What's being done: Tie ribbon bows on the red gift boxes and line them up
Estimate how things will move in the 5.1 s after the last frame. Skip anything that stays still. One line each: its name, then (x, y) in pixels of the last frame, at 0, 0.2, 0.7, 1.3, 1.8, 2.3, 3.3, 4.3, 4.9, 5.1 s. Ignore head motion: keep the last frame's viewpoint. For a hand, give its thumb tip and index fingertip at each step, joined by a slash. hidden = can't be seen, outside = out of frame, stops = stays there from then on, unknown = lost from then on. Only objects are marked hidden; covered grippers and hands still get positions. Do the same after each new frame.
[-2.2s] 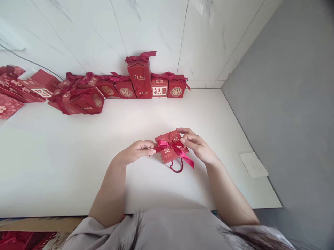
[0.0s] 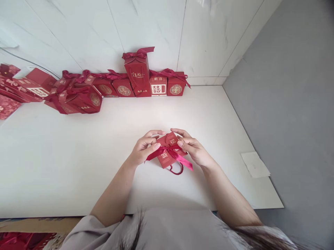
left hand: (160, 144)/(155, 154) (160, 144)/(157, 153) (160, 145)/(163, 150) (161, 145)/(162, 153) (160, 147)/(162, 153) (156, 142)/(156, 154) (157, 140)/(150, 150) (158, 144)/(153, 154) (152, 153)/(152, 154) (157, 147)/(155, 152)
right hand: (179, 142)/(185, 155) (180, 141)/(183, 154) (181, 145)/(183, 156) (182, 143)/(187, 155) (182, 144)/(189, 158) (181, 139)/(180, 141) (186, 165)/(196, 170) (187, 164)/(197, 172) (177, 143)/(172, 135) (181, 142)/(182, 143)

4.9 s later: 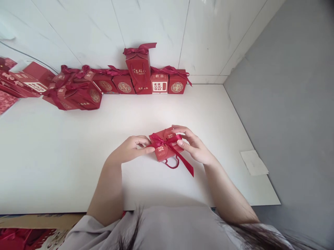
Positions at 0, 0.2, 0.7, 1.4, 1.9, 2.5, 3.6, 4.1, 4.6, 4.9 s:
red gift box with white label, ribbon bow and cord handles: (166, 144) (170, 143) (171, 147) (172, 146) (175, 146) (170, 144) (164, 138) (160, 140) (161, 143) (163, 144)
left hand: (153, 150)/(152, 151) (158, 144)/(155, 149) (157, 143)/(153, 149) (152, 142)/(146, 149) (158, 145)/(154, 150) (150, 136)/(155, 139) (142, 135)/(139, 126) (151, 135)/(150, 129) (153, 134)/(148, 138) (156, 135)/(152, 139)
right hand: (178, 140)/(173, 132) (182, 139)/(183, 140) (182, 140)/(185, 148) (188, 133)/(181, 143) (194, 162)/(188, 124) (180, 159)/(177, 130) (172, 149)/(175, 126) (178, 153)/(175, 128) (157, 120)/(155, 127) (158, 126)/(154, 132)

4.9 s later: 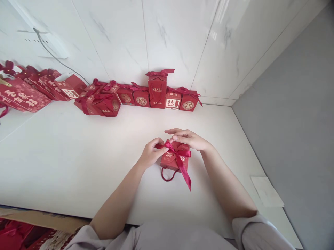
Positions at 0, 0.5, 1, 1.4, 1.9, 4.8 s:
red gift box with white label, ribbon bow and cord handles: (175, 156) (175, 155) (173, 148) (173, 149) (173, 150) (160, 133)
left hand: (169, 146)/(164, 149) (169, 146)/(164, 149) (164, 145)/(158, 152) (160, 154)/(154, 168) (161, 149)/(156, 156) (150, 133)/(153, 126)
right hand: (173, 138)/(168, 142) (173, 141)/(168, 144) (183, 140)/(172, 136) (179, 138)/(172, 136) (190, 140)/(185, 134) unknown

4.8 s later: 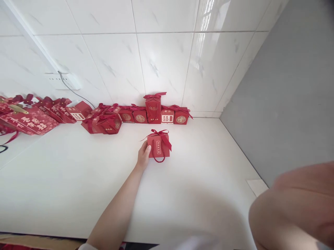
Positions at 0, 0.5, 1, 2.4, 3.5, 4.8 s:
red gift box with white label, ribbon bow and cord handles: (159, 145) (156, 145) (157, 141) (156, 134) (157, 140) (142, 173)
left hand: (150, 145)/(152, 139) (147, 144)/(151, 140) (147, 140)/(154, 138) (145, 139)/(158, 138) (153, 148)/(151, 136) (138, 164)/(136, 135)

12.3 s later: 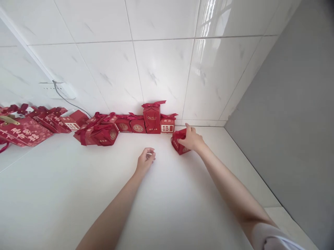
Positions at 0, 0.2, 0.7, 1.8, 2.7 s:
red gift box with round gold emblem and ribbon bow: (181, 142) (167, 167) (159, 182) (159, 176) (157, 177)
left hand: (155, 152)/(154, 151) (148, 146)/(149, 145) (154, 181)/(151, 173) (146, 180)/(147, 179) (159, 173)/(142, 170)
right hand: (179, 137)/(187, 123) (180, 147)/(182, 133) (177, 172)/(180, 175) (149, 231)/(142, 190) outside/(151, 211)

